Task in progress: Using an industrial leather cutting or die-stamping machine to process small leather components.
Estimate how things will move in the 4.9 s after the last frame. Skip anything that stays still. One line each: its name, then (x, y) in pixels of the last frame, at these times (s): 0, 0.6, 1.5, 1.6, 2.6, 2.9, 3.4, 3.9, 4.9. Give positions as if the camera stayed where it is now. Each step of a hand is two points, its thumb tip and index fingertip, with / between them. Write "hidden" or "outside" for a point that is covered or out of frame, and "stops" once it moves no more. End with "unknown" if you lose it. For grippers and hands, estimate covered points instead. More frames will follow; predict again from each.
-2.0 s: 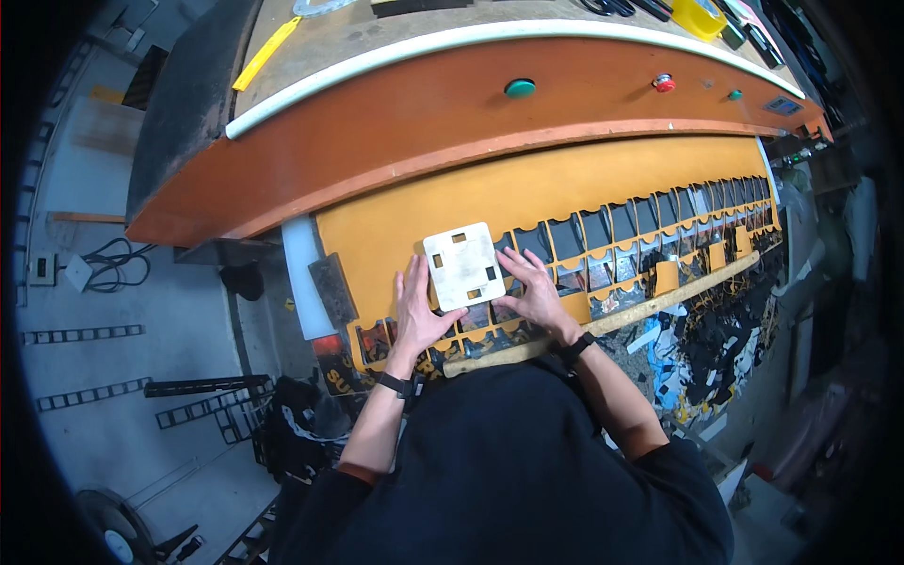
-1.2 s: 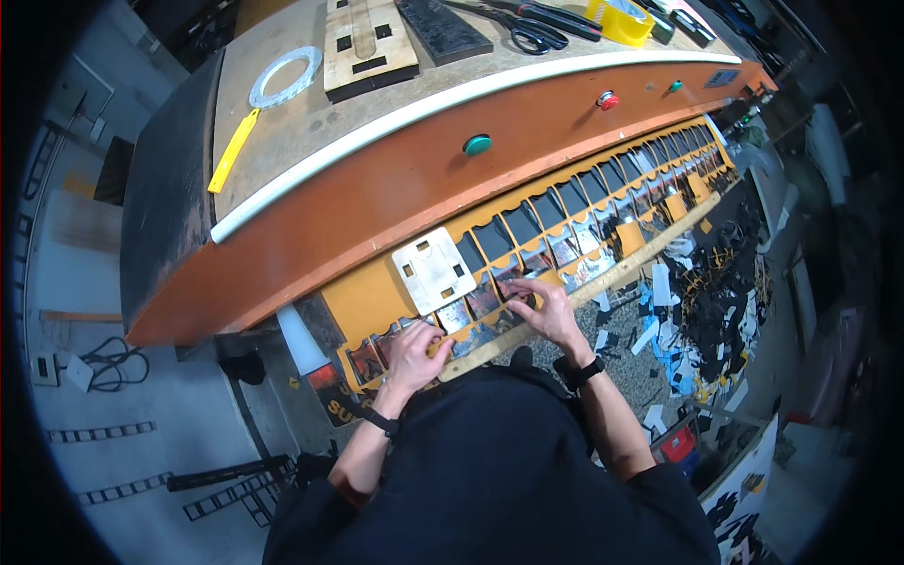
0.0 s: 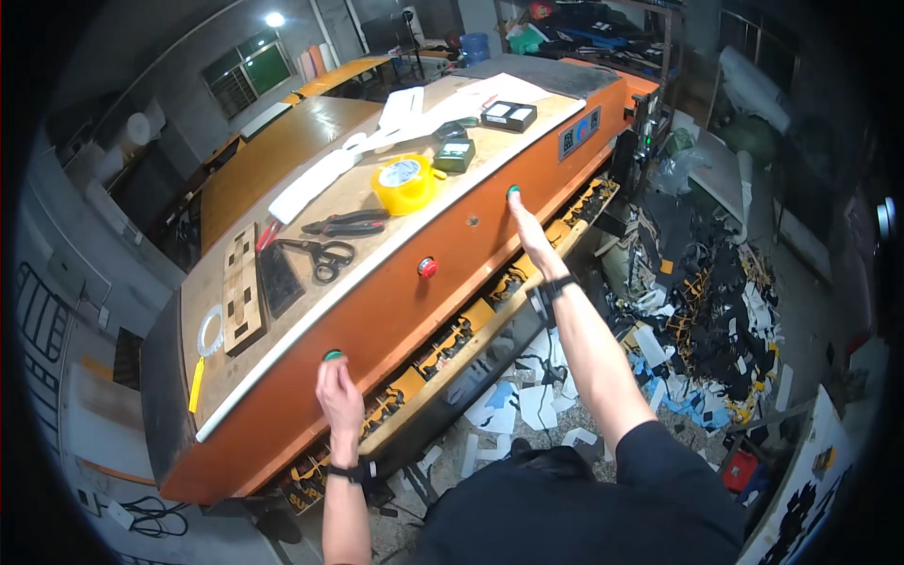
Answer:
square wooden cutting die: hidden hidden (348, 392) (351, 392) (394, 429) (365, 444) (356, 464) stops
large yellow leather sheet with cutouts: (438, 339) (438, 339) (453, 307) (455, 306) (427, 366) stops
sliding press tray with wooden front rail: (480, 335) (480, 335) (484, 360) (491, 370) (426, 450) stops
small cut yellow leather piece: hidden hidden hidden hidden hidden hidden (381, 444) (385, 444) (440, 443)
left hand: (344, 369)/(348, 368) (356, 430)/(354, 434) (366, 427)/(359, 422) (357, 421)/(351, 419) (370, 457)/(358, 440) (343, 459)/(336, 446) (349, 473)/(322, 457) (351, 473)/(322, 457) (364, 488)/(320, 464)
right hand: (514, 200)/(517, 192) (397, 436)/(384, 417) (370, 417)/(390, 397) (373, 410)/(391, 393) (407, 429)/(412, 423) (383, 443)/(389, 434) (374, 450)/(388, 436) (391, 454)/(403, 431) (428, 431)/(426, 406)

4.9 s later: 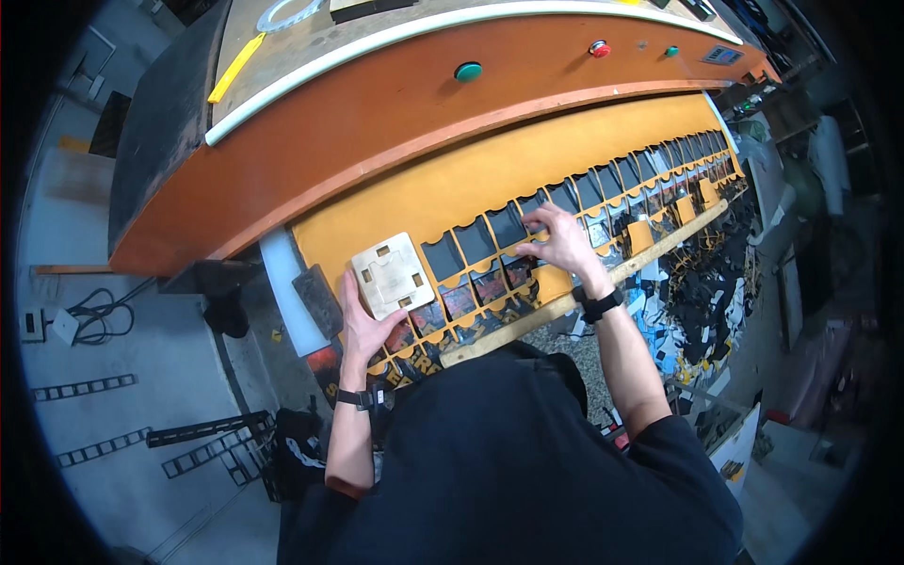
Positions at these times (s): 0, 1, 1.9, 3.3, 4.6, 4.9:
square wooden cutting die: (391, 277) (420, 272) (416, 274) hidden hidden (393, 229)
large yellow leather sheet with cutouts: (508, 179) (508, 179) (508, 179) (508, 179) (489, 187) (509, 182)
sliding press tray with wooden front rail: (575, 294) (575, 294) (575, 294) (575, 294) (549, 239) (554, 255)
left hand: (398, 311)/(346, 270) (430, 315)/(381, 267) (425, 316)/(376, 269) (445, 259)/(426, 246) (476, 269)/(453, 259) (483, 299)/(464, 291)
right hand: (522, 258)/(527, 228) (460, 303)/(448, 252) (457, 305)/(444, 253) (667, 98)/(669, 99) (437, 257)/(438, 243) (448, 285)/(452, 268)

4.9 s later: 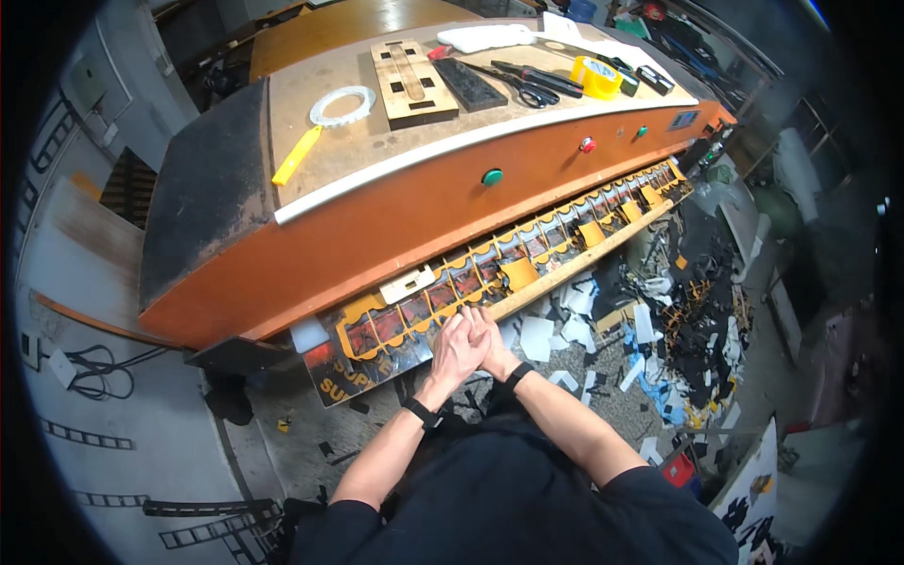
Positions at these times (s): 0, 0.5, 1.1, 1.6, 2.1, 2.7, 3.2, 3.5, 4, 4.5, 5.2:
square wooden cutting die: (407, 284) (419, 293) (447, 317) (433, 318) (403, 342) (408, 332) (407, 331) (399, 324) (388, 328) (408, 329) (408, 336)
large yellow leather sheet with cutouts: (501, 240) (511, 220) (493, 238) stops
sliding press tray with wooden front rail: (544, 280) (567, 296) (555, 312) stops
dark rectangular metal weight: hidden (334, 322) (347, 342) (329, 320) (327, 310) stops
small cut yellow leather piece: hidden hidden hidden hidden hidden (438, 323) (430, 315) (429, 312) (557, 313) stops
left hand: (489, 336)/(471, 331) (446, 336)/(432, 329) (365, 345)/(333, 350) (343, 327)/(318, 322) (375, 342)/(356, 331) (427, 369)/(405, 308) (422, 366)/(403, 305) (414, 360)/(392, 301) (406, 365)/(380, 306) (427, 372)/(393, 304) (422, 373)/(370, 328)
right hand: (456, 336)/(458, 321) (454, 325)/(461, 311) (468, 318)/(471, 315) (461, 317)/(462, 315) (427, 337)/(439, 328) (438, 330)/(453, 311) (432, 326)/(443, 304) (440, 309)/(450, 304) (535, 294)/(533, 269) (447, 350)/(435, 306) (449, 361)/(429, 311)

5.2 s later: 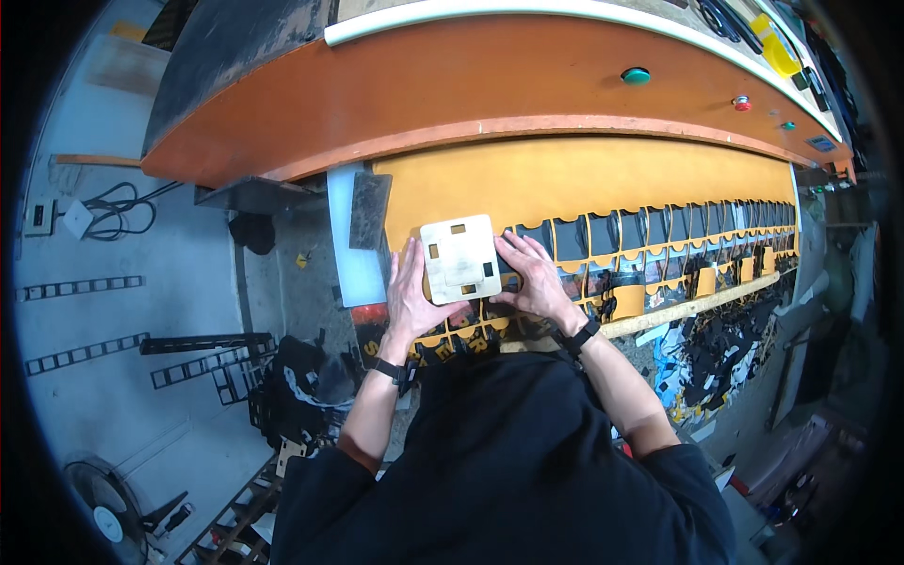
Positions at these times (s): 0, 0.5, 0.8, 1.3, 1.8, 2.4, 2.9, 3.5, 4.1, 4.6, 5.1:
square wooden cutting die: (460, 258) (454, 258) (454, 249) (446, 215) hidden hidden hidden (434, 168) (378, 226) (384, 263) (386, 273)
large yellow leather sheet with cutouts: (607, 191) (615, 200) (612, 204) (599, 195) (688, 203) (688, 203) (648, 171) (587, 139) (584, 178) stops
sliding press tray with wooden front rail: (633, 319) (631, 322) (628, 317) (620, 257) (705, 213) (705, 213) (657, 201) (603, 230) (616, 310) stops
dark rectangular metal weight: (369, 210) (362, 227) (359, 236) hidden hidden hidden hidden hidden (361, 206) stops
small cut yellow leather piece: hidden hidden hidden hidden hidden hidden hidden hidden (444, 228) (445, 254) (433, 268)
left hand: (463, 302)/(418, 238) (456, 298)/(416, 241) (453, 288)/(403, 230) (516, 302)/(504, 271) (621, 202)/(617, 197) (496, 200)/(481, 180) (469, 219)/(466, 190) (454, 176)/(413, 150) (412, 246)/(365, 215) (421, 279)/(391, 244) (420, 285)/(389, 254)
right hand: (497, 300)/(496, 238) (487, 298)/(487, 236) (496, 289)/(499, 225) (625, 220)/(636, 195) (796, 188)/(781, 169) (571, 181)/(567, 163) (482, 224)/(498, 193) (506, 220)/(513, 217) (474, 236)/(482, 225) (456, 254)/(475, 237) (445, 275)/(454, 274)

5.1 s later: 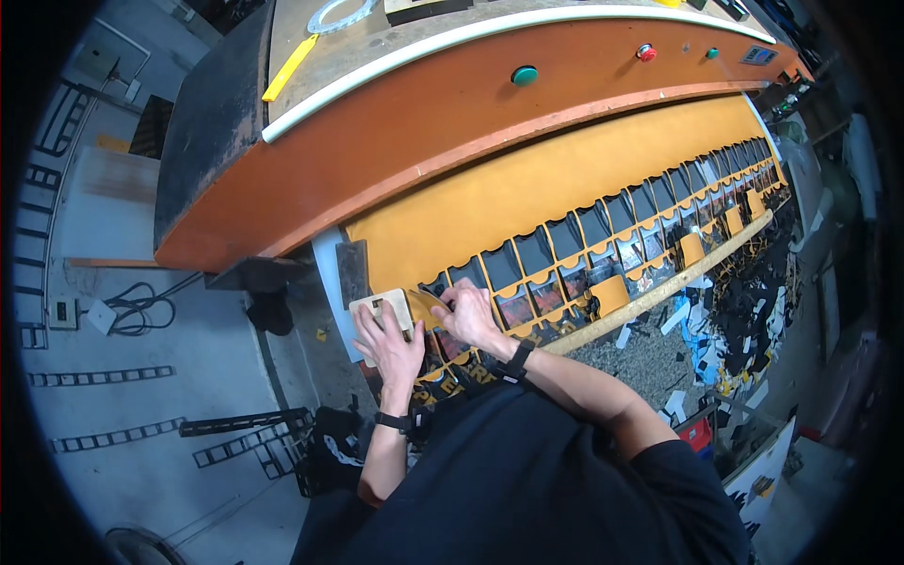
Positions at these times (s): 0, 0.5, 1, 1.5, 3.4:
small cut yellow leather piece: (427, 307) (619, 253) (597, 281) (585, 280) (687, 247)
left hand: (417, 325)/(382, 302) (438, 301)/(427, 285) (432, 290)/(423, 286) (423, 291)/(412, 289) (683, 246)/(671, 231)
right hand: (438, 311)/(446, 308) (619, 256)/(618, 245) (628, 285)/(635, 263) (580, 286)/(617, 260) (695, 248)/(694, 227)

